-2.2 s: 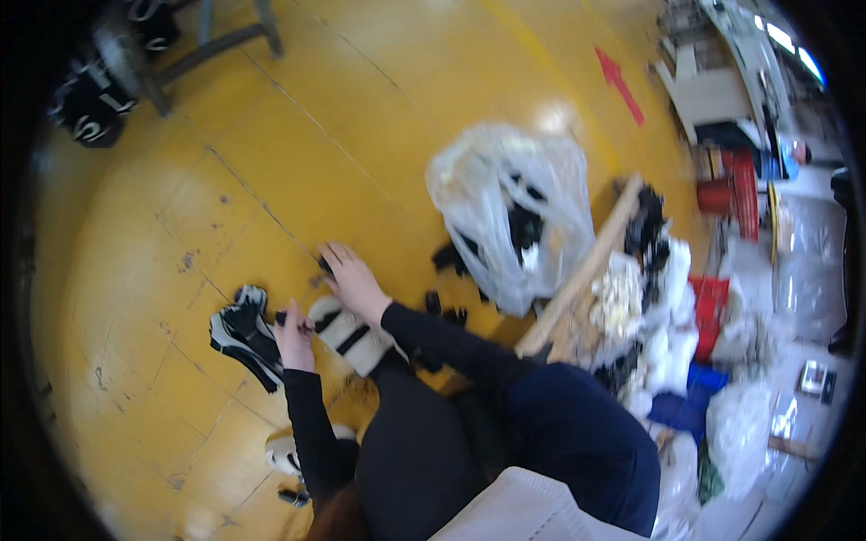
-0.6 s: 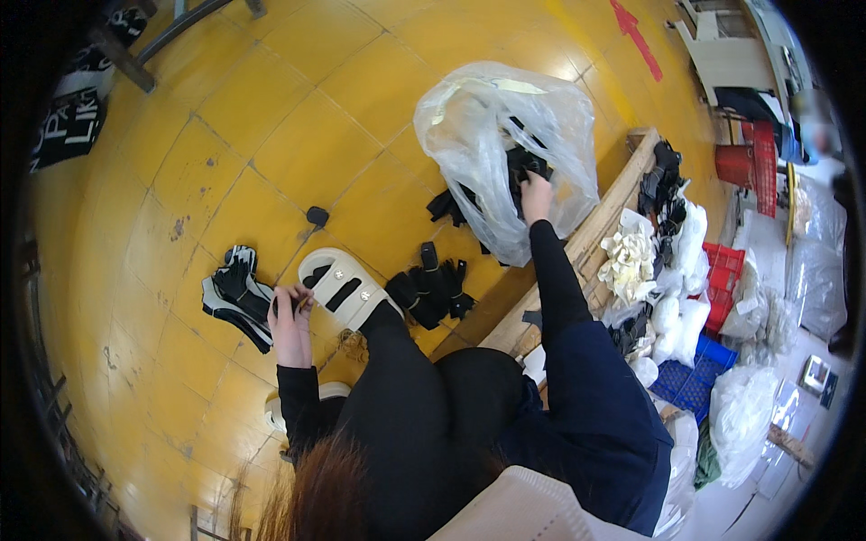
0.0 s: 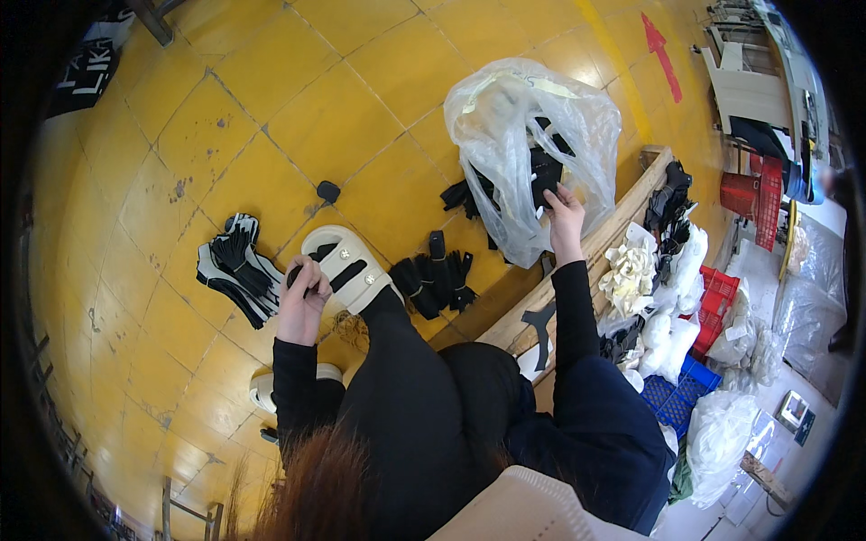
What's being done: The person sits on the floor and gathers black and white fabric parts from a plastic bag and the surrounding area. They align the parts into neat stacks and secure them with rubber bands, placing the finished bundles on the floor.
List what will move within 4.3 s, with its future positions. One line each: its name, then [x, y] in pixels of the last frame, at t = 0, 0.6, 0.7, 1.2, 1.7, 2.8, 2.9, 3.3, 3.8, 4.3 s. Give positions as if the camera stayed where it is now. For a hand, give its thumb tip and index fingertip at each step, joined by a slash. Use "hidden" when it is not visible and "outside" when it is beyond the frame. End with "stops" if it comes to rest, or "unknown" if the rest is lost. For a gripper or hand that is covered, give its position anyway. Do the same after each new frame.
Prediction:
stack of small black fabric tabs: [299, 280] [352, 266] [351, 246] [344, 246] [354, 250] [318, 290] [318, 290] [319, 286] [322, 281] [340, 275]
few black fabric tabs: [548, 193] [466, 185] [413, 210] [364, 242] [367, 236] hidden hidden hidden hidden hidden
left hand: [305, 263]/[308, 269] [336, 244]/[357, 247] [329, 226]/[359, 224] [331, 227]/[355, 221] [339, 228]/[366, 233] [303, 269]/[323, 277] [303, 268]/[323, 277] [308, 265]/[327, 274] [325, 265]/[333, 266] [345, 260]/[360, 256]
right hand: [548, 193]/[552, 182] [477, 197]/[474, 175] [428, 222]/[421, 198] [376, 243]/[372, 224] [385, 244]/[369, 232] [547, 187]/[557, 182] [547, 188]/[557, 184] [551, 170]/[554, 167] [549, 172]/[552, 164] [522, 165]/[514, 151]

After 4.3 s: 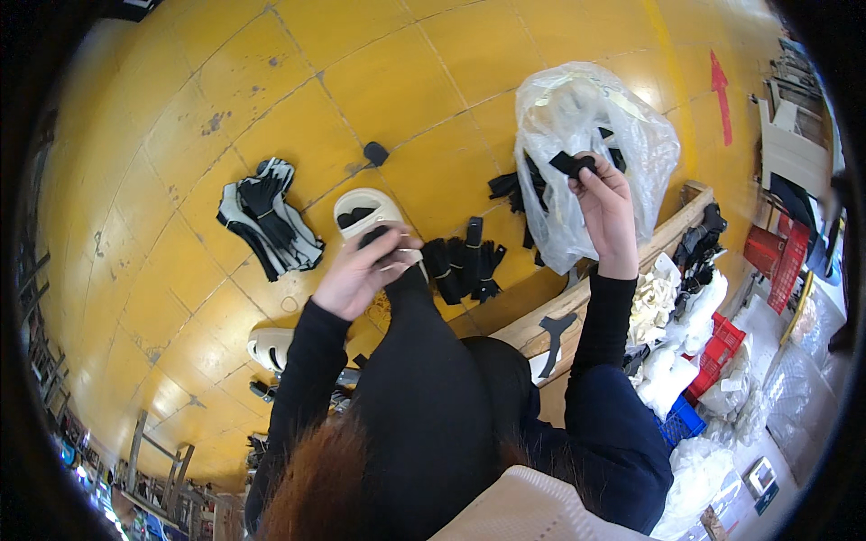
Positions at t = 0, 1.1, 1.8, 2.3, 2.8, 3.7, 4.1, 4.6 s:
stack of small black fabric tabs: [377, 243] [393, 221] [373, 205] [363, 238] [351, 255] [387, 284] [392, 288] [374, 291]
translucent plastic bag of fabric parts: [595, 160] [595, 160] [595, 160] [595, 160] [595, 160] [564, 146] [578, 153] [569, 154]
few black fabric tabs: [572, 164] [429, 182] hidden hidden hidden hidden hidden hidden
left hand: [387, 228]/[402, 228] [375, 200]/[408, 201] [378, 204]/[374, 168] [377, 235]/[382, 208] [367, 251]/[375, 246] [387, 261]/[406, 263] [390, 268]/[410, 274] [385, 282]/[393, 280]
right hand: [585, 174]/[580, 157] [435, 193]/[422, 174] [409, 194]/[398, 182] [385, 253]/[376, 209] [575, 168]/[577, 154] [523, 106]/[541, 103] [589, 110]/[584, 109] [545, 213]/[549, 215]

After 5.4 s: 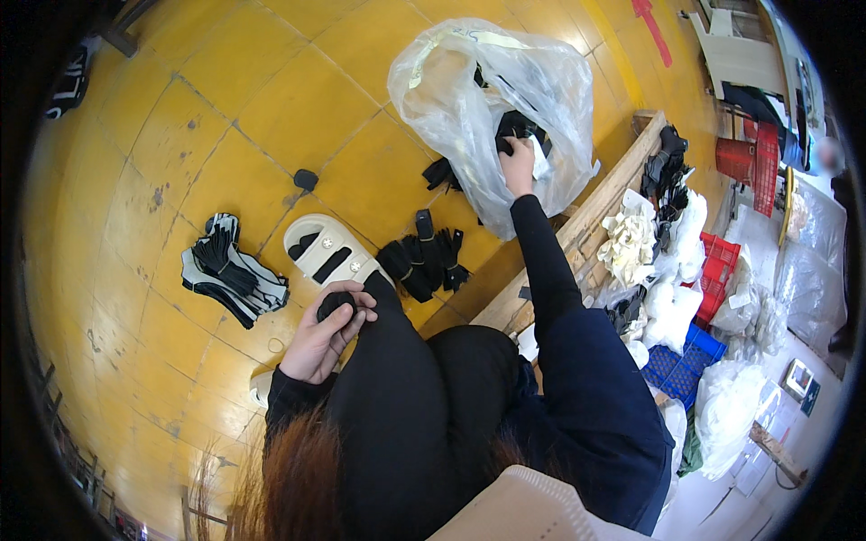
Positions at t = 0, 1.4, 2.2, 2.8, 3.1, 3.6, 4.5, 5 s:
stack of small black fabric tabs: [336, 307] [336, 300] [315, 240] [291, 242] [338, 246] [341, 243] [338, 242] [331, 257]
banded bundle of black fabric tabs: hidden hidden [344, 227] [507, 166] [462, 193] [364, 221] hidden hidden
left hand: [346, 302]/[357, 286] [343, 294]/[359, 288] [318, 237]/[325, 202] [292, 238]/[297, 212] [339, 235]/[356, 224] [345, 234]/[362, 222] [338, 237]/[345, 219] [349, 260]/[346, 230]
right hand: [501, 151]/[505, 137] [520, 140]/[519, 136] [357, 214]/[352, 223] [499, 154]/[490, 144] [464, 177]/[459, 165] [366, 222]/[358, 203] [361, 231]/[358, 210] [350, 248]/[350, 242]

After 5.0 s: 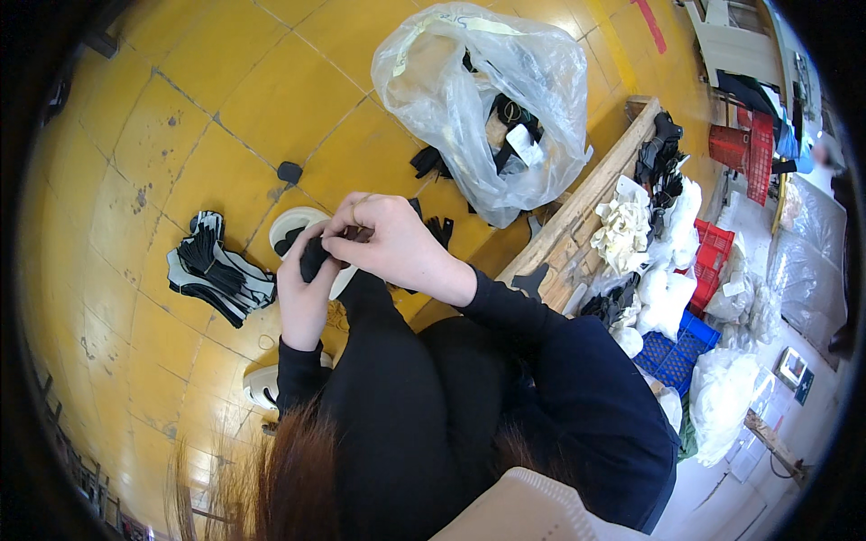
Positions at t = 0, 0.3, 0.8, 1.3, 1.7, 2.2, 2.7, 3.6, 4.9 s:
stack of small black fabric tabs: [317, 254] [322, 263] [313, 237] [263, 277] [271, 286] [334, 246] [322, 243] [308, 249] [317, 230]
left hand: [336, 256]/[332, 225] [336, 268]/[337, 232] [325, 229]/[325, 202] [260, 269]/[261, 244] [252, 277]/[267, 262] [356, 236]/[352, 210] [336, 233]/[342, 220] [318, 244]/[319, 220] [331, 229]/[324, 202]
right hand: [336, 244]/[336, 237] [340, 243]/[342, 244] [351, 210]/[351, 201] [497, 126]/[493, 123] [481, 118]/[484, 117] [445, 173]/[443, 150] [500, 117]/[497, 113] [510, 121]/[517, 118] [347, 217]/[342, 199]

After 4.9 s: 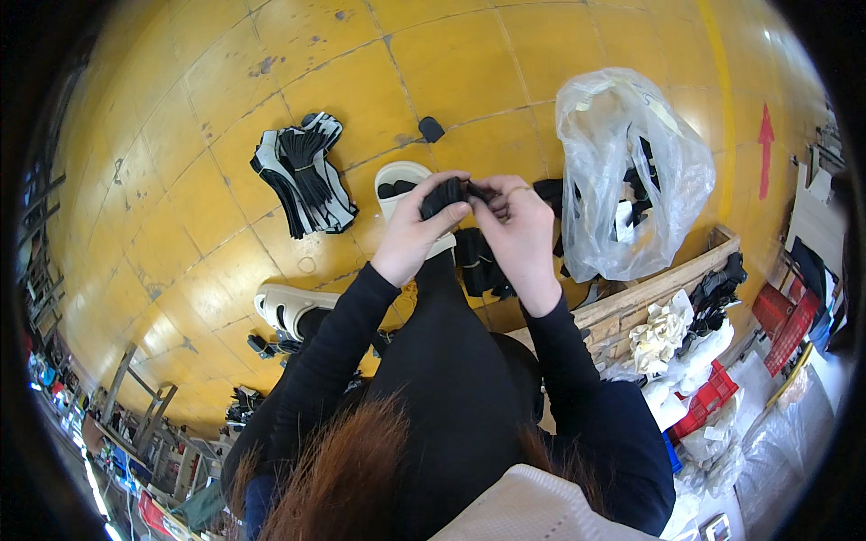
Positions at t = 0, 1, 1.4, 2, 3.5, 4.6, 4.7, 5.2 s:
stack of small black fabric tabs: [445, 197] [419, 221] [430, 238] [428, 208] [414, 207] stops
left hand: [462, 205]/[462, 177] [442, 225]/[431, 175] [444, 239]/[445, 199] [450, 228]/[449, 187] [446, 232]/[421, 189] [445, 230]/[424, 182] stops
right hand: [479, 203]/[484, 185] [424, 247]/[403, 198] [432, 253]/[408, 218] [465, 197]/[468, 167] [449, 205]/[447, 187] [437, 208]/[439, 193] stops

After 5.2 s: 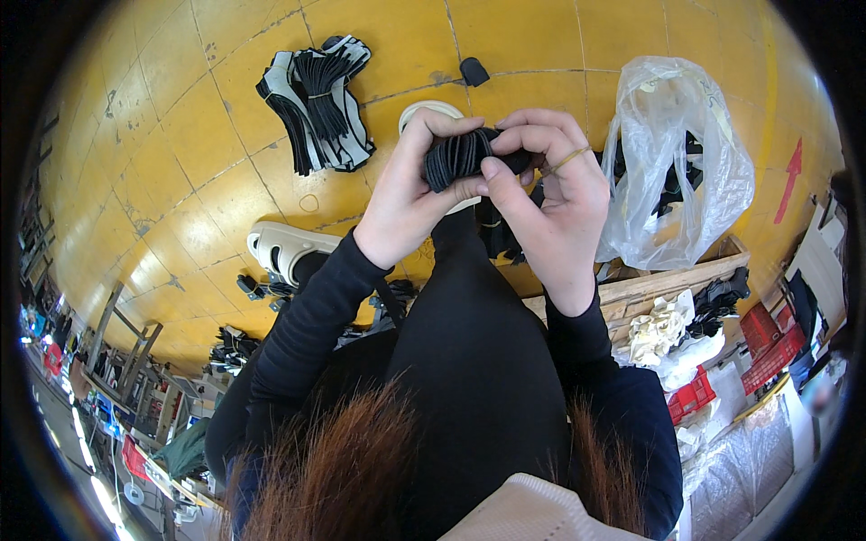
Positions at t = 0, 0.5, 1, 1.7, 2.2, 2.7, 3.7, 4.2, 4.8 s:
left hand: [489, 187]/[472, 127] [491, 186]/[474, 126] [491, 187]/[480, 131] [488, 181]/[481, 132] [488, 187]/[478, 134] [485, 182]/[478, 132] [482, 186]/[481, 138] [463, 175]/[471, 108] [494, 183]/[496, 140]
right hand: [492, 165]/[500, 146] [503, 164]/[505, 139] [493, 172]/[498, 153] [483, 177]/[495, 157] [485, 175]/[491, 161] [482, 177]/[482, 152] [477, 189]/[483, 160] [461, 175]/[466, 154] [638, 173]/[640, 163]

